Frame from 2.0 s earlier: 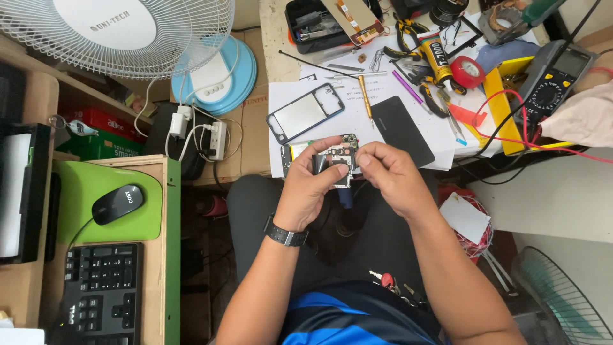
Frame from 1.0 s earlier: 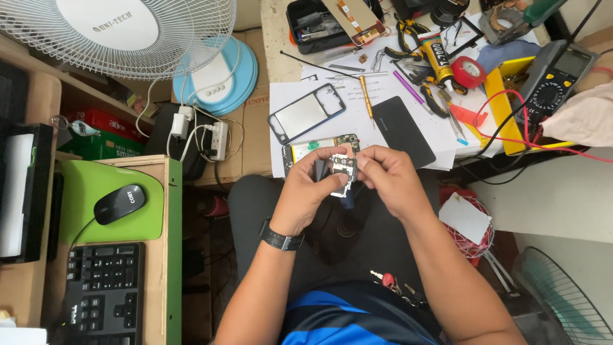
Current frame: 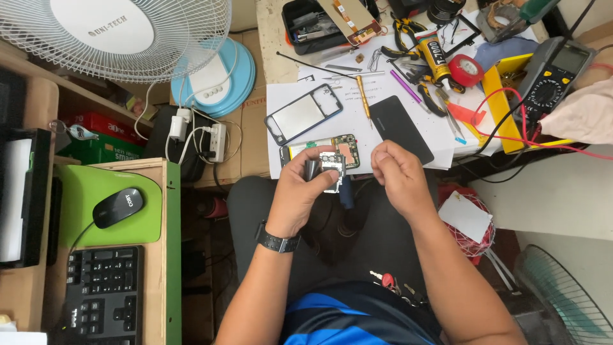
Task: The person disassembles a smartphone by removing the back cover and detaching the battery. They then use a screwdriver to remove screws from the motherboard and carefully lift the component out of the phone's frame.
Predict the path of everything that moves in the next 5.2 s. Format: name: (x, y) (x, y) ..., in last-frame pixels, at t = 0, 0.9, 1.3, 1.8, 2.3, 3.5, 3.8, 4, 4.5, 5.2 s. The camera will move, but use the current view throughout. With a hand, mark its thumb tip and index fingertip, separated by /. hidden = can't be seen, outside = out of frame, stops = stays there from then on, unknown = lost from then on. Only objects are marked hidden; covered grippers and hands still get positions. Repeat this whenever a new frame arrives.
black motherboard cover plate: (330, 171) (341, 173) (337, 133) (339, 135) (341, 151) (374, 122) (367, 125) (359, 126) (361, 124) (352, 133)
left hand: (339, 177)/(332, 150) (332, 170)/(325, 153) (332, 131)/(325, 116) (327, 142)/(321, 126) (320, 153)/(315, 140) (338, 180)/(346, 168) (338, 184)/(345, 169) (340, 179)/(347, 167) (325, 165)/(333, 149) (325, 165)/(333, 152)
right hand: (379, 152)/(372, 171) (359, 159)/(353, 144) (347, 155)/(340, 126) (351, 155)/(342, 132) (353, 167)/(344, 154) (381, 146)/(384, 123) (374, 149)/(377, 124) (368, 147)/(369, 122) (369, 146)/(369, 124) (361, 154)/(361, 133)

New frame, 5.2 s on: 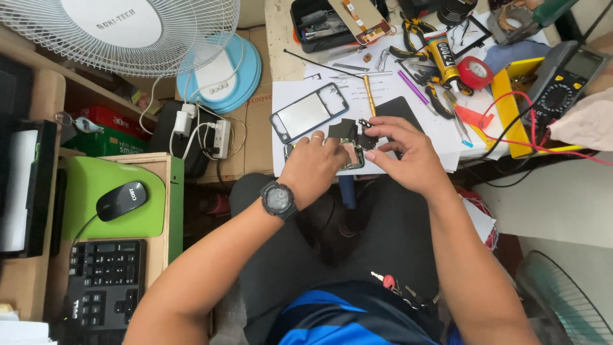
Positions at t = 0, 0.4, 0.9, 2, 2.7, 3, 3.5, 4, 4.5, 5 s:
black motherboard cover plate: (358, 133) (363, 133) (348, 147) (350, 153) (351, 151) (354, 152) stops
opened smartphone body with battery: (338, 154) (338, 154) (324, 157) (325, 153) (331, 153) (342, 153) (345, 152) (345, 153) (345, 153) (351, 157)
left hand: (330, 165)/(337, 151) (329, 182)/(345, 166) (327, 163)/(321, 132) (336, 171)/(339, 155) (340, 165)/(338, 142) (346, 158)/(346, 137) (346, 157)/(344, 138) (346, 157)/(345, 138) (347, 155)/(346, 137) (350, 153)/(347, 140)
right hand: (367, 154)/(367, 132) (371, 154)/(371, 131) (359, 162)/(353, 141) (359, 166)/(348, 154) (358, 165)/(351, 138) (357, 166)/(354, 137) (356, 165)/(354, 135) (362, 161)/(356, 137) (363, 158)/(354, 138) (369, 150)/(356, 145)

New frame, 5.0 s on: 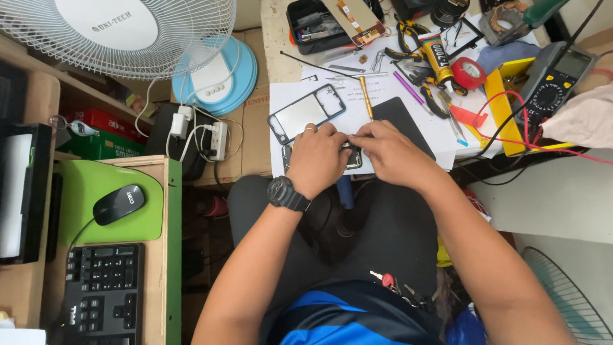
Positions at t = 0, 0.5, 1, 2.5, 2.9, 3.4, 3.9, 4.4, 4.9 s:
black motherboard cover plate: (353, 155) (352, 156) (349, 152) (349, 153) (351, 154) (352, 156) (348, 154) (351, 168) (330, 195)
opened smartphone body with battery: (348, 158) (347, 158) (337, 155) (337, 155) (339, 157) (345, 159) (328, 158) (340, 183) (325, 217)
left hand: (346, 153)/(343, 141) (344, 155)/(343, 140) (344, 171)/(340, 137) (344, 167)/(339, 140) (346, 145)/(340, 129) (347, 151)/(347, 137) (317, 185)/(322, 135) (345, 222)/(322, 167) (326, 200)/(326, 188)
right hand: (365, 151)/(353, 146) (375, 148)/(356, 151) (370, 152)/(357, 150) (380, 156)/(359, 156) (377, 156)/(359, 155) (374, 155)/(359, 152) (366, 166)/(368, 144) (358, 167)/(348, 162) (333, 192)/(325, 195)

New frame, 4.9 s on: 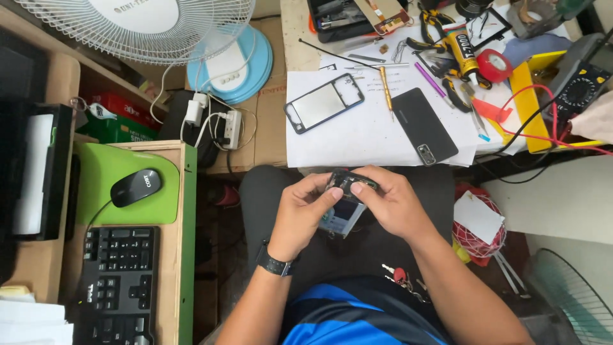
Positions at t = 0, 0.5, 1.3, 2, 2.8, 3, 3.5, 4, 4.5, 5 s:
left hand: (344, 189)/(344, 177) (348, 195)/(344, 183) (326, 178)/(334, 178) (336, 181)/(344, 183) (344, 189)/(344, 187) (346, 189)/(345, 187) (356, 201)/(350, 188) (338, 187)/(344, 184) (324, 179)/(334, 179) (328, 178)/(335, 178)
right hand: (352, 181)/(344, 184) (355, 176)/(346, 175) (360, 169)/(346, 162) (360, 181)/(354, 180) (356, 180)/(350, 176) (355, 180)/(351, 176) (362, 177)/(353, 171) (360, 180)/(353, 171) (380, 170)/(360, 164) (369, 177)/(366, 159)

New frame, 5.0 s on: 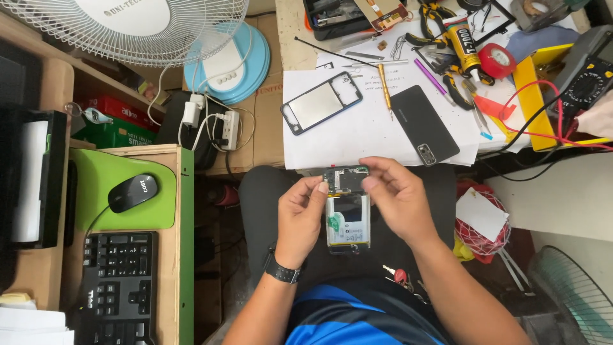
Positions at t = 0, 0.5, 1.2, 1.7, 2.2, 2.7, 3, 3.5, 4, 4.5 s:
black motherboard cover plate: (346, 180) (351, 180) (360, 168) (358, 148) (360, 146) (359, 144) (359, 145) (364, 141) stops
opened smartphone body with battery: (348, 210) (353, 210) (346, 184) (340, 153) (341, 149) stops
gold precision screwdriver: (385, 88) (385, 88) (385, 88) (385, 88) (385, 88) (385, 88) (385, 88) (385, 88) (383, 80) (383, 75)
left hand: (325, 181)/(332, 181) (332, 182)/(339, 180) (360, 189)/(338, 147) (338, 175)/(344, 121) (338, 170)/(346, 127) (342, 168)/(355, 144) (342, 168)/(355, 145) (347, 165)/(356, 140) (354, 161)/(360, 139) (349, 160)/(359, 140)
right hand: (367, 179)/(364, 161) (368, 173)/(364, 160) (377, 170)/(372, 161) (401, 152)/(392, 152) (382, 153)/(379, 153) (384, 158)/(363, 150) (381, 154)/(363, 151) (428, 117)/(417, 110) (387, 100)/(388, 90) (389, 95)/(389, 85)

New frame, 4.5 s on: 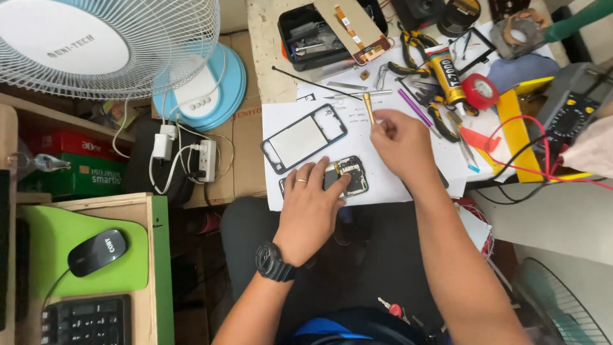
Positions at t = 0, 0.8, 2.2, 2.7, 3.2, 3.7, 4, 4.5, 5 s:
gold precision screwdriver: (370, 110) (405, 133) (397, 134) (393, 135) stops
left hand: (339, 199)/(347, 178) (339, 200)/(350, 181) (342, 199)/(350, 179) (341, 200)/(349, 179) (340, 200)/(348, 180) (340, 204)/(347, 179) (344, 194)/(340, 167) (310, 155)/(300, 129) (309, 160)/(300, 125)
right hand: (376, 129)/(375, 117) (401, 140)/(397, 135) (385, 143)/(388, 136) stops

